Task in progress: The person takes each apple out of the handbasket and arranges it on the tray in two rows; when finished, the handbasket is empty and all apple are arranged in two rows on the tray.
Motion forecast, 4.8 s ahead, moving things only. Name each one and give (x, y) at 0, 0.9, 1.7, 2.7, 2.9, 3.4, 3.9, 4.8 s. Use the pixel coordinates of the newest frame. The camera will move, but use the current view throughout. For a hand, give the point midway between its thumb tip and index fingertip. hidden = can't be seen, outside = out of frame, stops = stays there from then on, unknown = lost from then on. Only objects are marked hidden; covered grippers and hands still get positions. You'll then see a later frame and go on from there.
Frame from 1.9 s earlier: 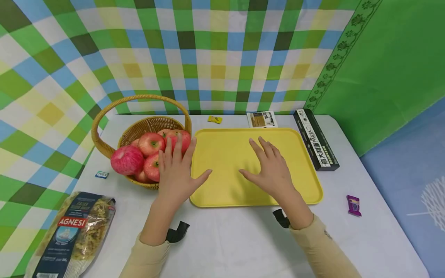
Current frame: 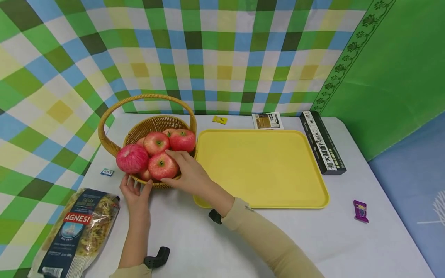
red apple: (163, 166) (166, 164) (210, 136) (215, 142) stops
right hand: (166, 166) (167, 164) (213, 136) (219, 140) (218, 140) (219, 139) (211, 136) (188, 139)

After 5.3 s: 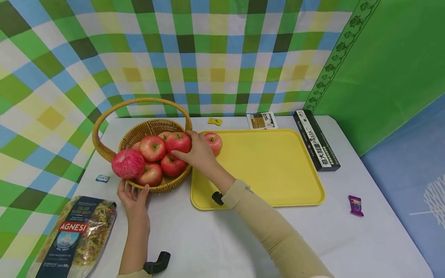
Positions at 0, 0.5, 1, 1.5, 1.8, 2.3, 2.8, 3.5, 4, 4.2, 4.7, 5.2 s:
red apple: (179, 144) (178, 144) (178, 144) (180, 144) (184, 146) (211, 143) (240, 140) (239, 143) stops
right hand: (182, 141) (182, 142) (182, 143) (183, 143) (189, 144) (216, 142) (245, 138) (243, 142) (241, 144) (241, 145) (240, 137) (223, 138)

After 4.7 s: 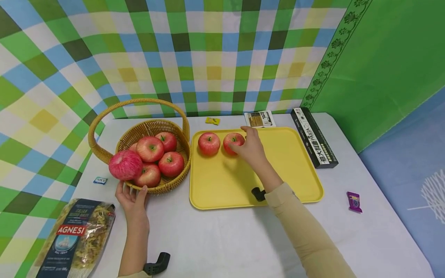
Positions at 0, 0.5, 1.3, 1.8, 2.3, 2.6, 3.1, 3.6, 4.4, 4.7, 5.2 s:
red apple: (149, 149) (149, 149) (149, 149) (149, 149) (149, 149) (150, 148) (149, 149) (152, 148) (178, 146) (199, 144) (250, 131)
right hand: (238, 136) (220, 137) (181, 148) (163, 148) (154, 150) (152, 151) (152, 150) (154, 148) (182, 146) (204, 145) (256, 132)

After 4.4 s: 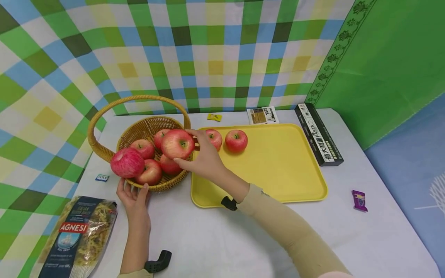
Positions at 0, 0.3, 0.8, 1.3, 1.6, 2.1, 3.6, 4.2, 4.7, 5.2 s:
red apple: (178, 144) (199, 142) (252, 129) (266, 138) (267, 140) (267, 140) (264, 140) stops
right hand: (183, 145) (205, 143) (258, 130) (272, 136) (273, 138) (273, 138) (249, 124) (203, 139) (165, 152) (136, 159)

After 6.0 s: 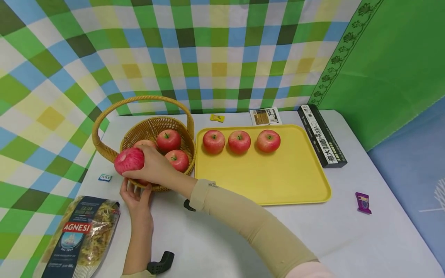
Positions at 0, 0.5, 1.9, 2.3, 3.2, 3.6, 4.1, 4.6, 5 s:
pink-red streaked apple: (130, 162) (136, 158) (249, 129) (294, 127) (295, 137) stops
right hand: (131, 161) (135, 157) (255, 129) (299, 126) (302, 136) (303, 136) (305, 135) (304, 126) (272, 133)

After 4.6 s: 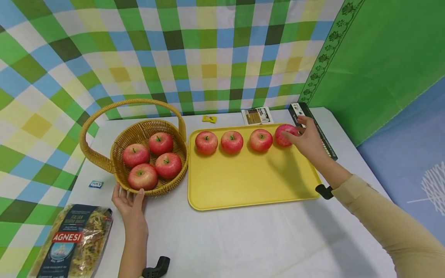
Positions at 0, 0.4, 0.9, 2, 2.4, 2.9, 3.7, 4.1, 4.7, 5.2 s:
red apple: (168, 165) (168, 165) (168, 165) (168, 165) (165, 165) (165, 165) (166, 160) (181, 153) (209, 171) (208, 173)
right hand: (295, 124) (264, 132) (214, 150) (167, 159) (165, 162) (166, 165) (167, 159) (183, 151) (210, 172) (210, 174)

